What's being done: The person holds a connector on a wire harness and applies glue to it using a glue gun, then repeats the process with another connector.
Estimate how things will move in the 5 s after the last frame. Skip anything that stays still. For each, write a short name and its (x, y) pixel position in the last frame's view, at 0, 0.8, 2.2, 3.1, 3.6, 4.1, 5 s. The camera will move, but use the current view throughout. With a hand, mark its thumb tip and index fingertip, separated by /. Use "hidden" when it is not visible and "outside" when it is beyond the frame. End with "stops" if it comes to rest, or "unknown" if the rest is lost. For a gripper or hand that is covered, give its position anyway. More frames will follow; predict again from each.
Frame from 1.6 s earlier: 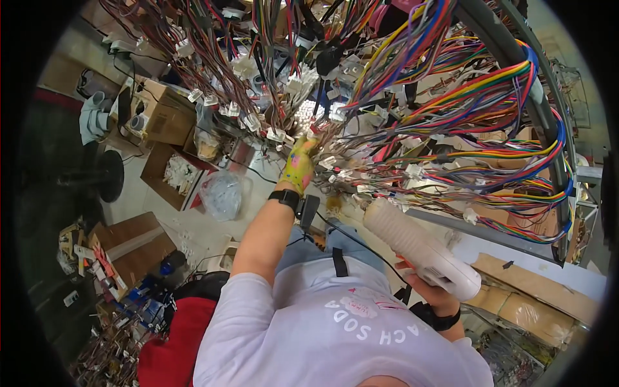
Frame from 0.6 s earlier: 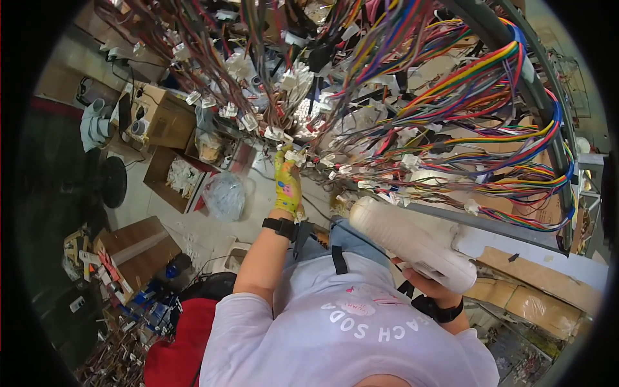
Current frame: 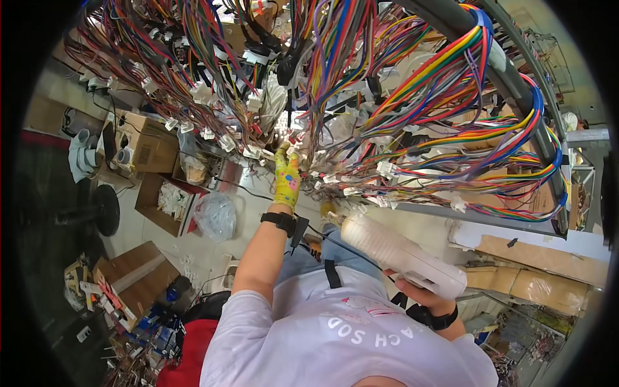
wire harness branch with white connector: (293, 147) (281, 183) (287, 172) (272, 172) (270, 177) (272, 174) (275, 165)
left hand: (295, 153)/(290, 144) (267, 181)/(281, 174) (306, 173)/(290, 170) (277, 182)/(274, 173) (276, 189)/(272, 184) (276, 187)/(274, 186) (273, 169)/(278, 172)

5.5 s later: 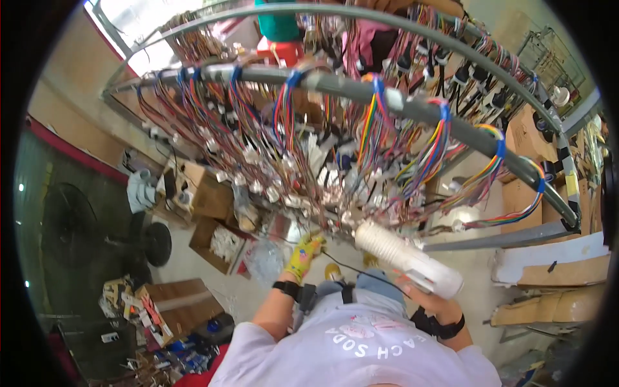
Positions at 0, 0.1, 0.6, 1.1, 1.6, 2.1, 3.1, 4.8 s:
white hot glue gun: (408, 259) (409, 260) (400, 266) (390, 269) (319, 261) (317, 258) (304, 260) (348, 229)
wire harness branch with white connector: (315, 232) (309, 238) (312, 267) (312, 274) (307, 284) (303, 281) (301, 286) (323, 256)
left hand: (319, 240)/(320, 232) (315, 247)/(318, 239) (310, 269)/(319, 258) (319, 277)/(313, 266) (313, 284)/(310, 275) (314, 284)/(309, 277) (312, 288)/(308, 281) (324, 259)/(323, 252)
right hand: (405, 287)/(403, 272) (406, 287)/(404, 273) (406, 292)/(399, 267) (401, 279)/(389, 263) (337, 274)/(317, 252) (331, 272)/(318, 258) (321, 271)/(303, 252) (359, 263)/(347, 243)

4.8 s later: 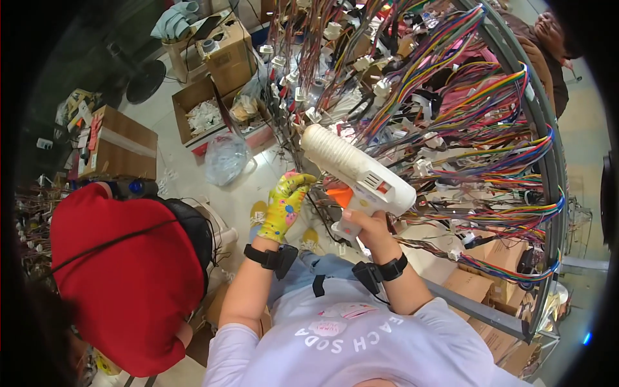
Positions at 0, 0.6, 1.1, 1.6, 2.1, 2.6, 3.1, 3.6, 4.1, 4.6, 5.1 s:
white hot glue gun: (361, 174) (371, 181) (387, 190) (401, 174) (399, 159) (392, 165) (394, 159) (401, 158) (408, 159) (400, 158) (393, 167)
wire harness branch with white connector: (311, 182) (334, 178) (340, 177) (338, 170) (331, 169) (329, 172) (311, 164) (317, 153) (316, 156) (321, 190) (303, 232)
left hand: (306, 187)/(311, 179) (328, 198)/(336, 190) (338, 189)/(343, 185) (335, 175)/(337, 168) (334, 175)/(335, 167) (339, 178)/(339, 172) (325, 161)/(319, 153) (320, 157)/(321, 145) (313, 157)/(317, 150) (331, 190)/(317, 182) (304, 212)/(309, 203)
right hand: (346, 215)/(346, 187) (355, 218)/(357, 196) (368, 230)/(371, 205) (379, 219)/(376, 182) (378, 211)/(374, 171) (371, 211)/(369, 174) (376, 211)/(372, 174) (382, 208)/(377, 173) (387, 208)/(384, 170) (378, 208)/(376, 173) (370, 210)/(370, 174)

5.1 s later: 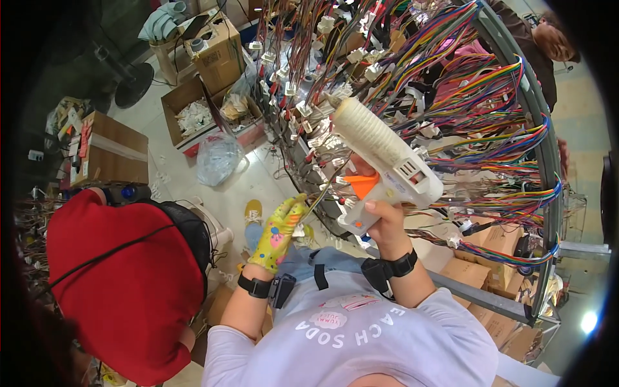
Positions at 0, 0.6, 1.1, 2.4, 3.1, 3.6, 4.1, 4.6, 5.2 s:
white hot glue gun: (389, 159) (373, 223) (370, 231) (362, 228) (366, 228) stops
wire harness branch with white connector: (300, 228) (293, 191) (301, 189) (313, 191) stops
left hand: (301, 208)/(305, 199) (292, 190)/(294, 182) (295, 190)/(294, 182) (310, 194)/(311, 186) (312, 196)/(311, 188) (310, 195)/(310, 185) stops
right hand: (368, 203)/(366, 167) (366, 255)/(369, 227) (364, 261)/(364, 234) (357, 252)/(354, 231) (359, 252)/(357, 233) (359, 253)/(356, 237) (360, 252)/(357, 235) (360, 251)/(357, 237) (360, 251)/(357, 241)

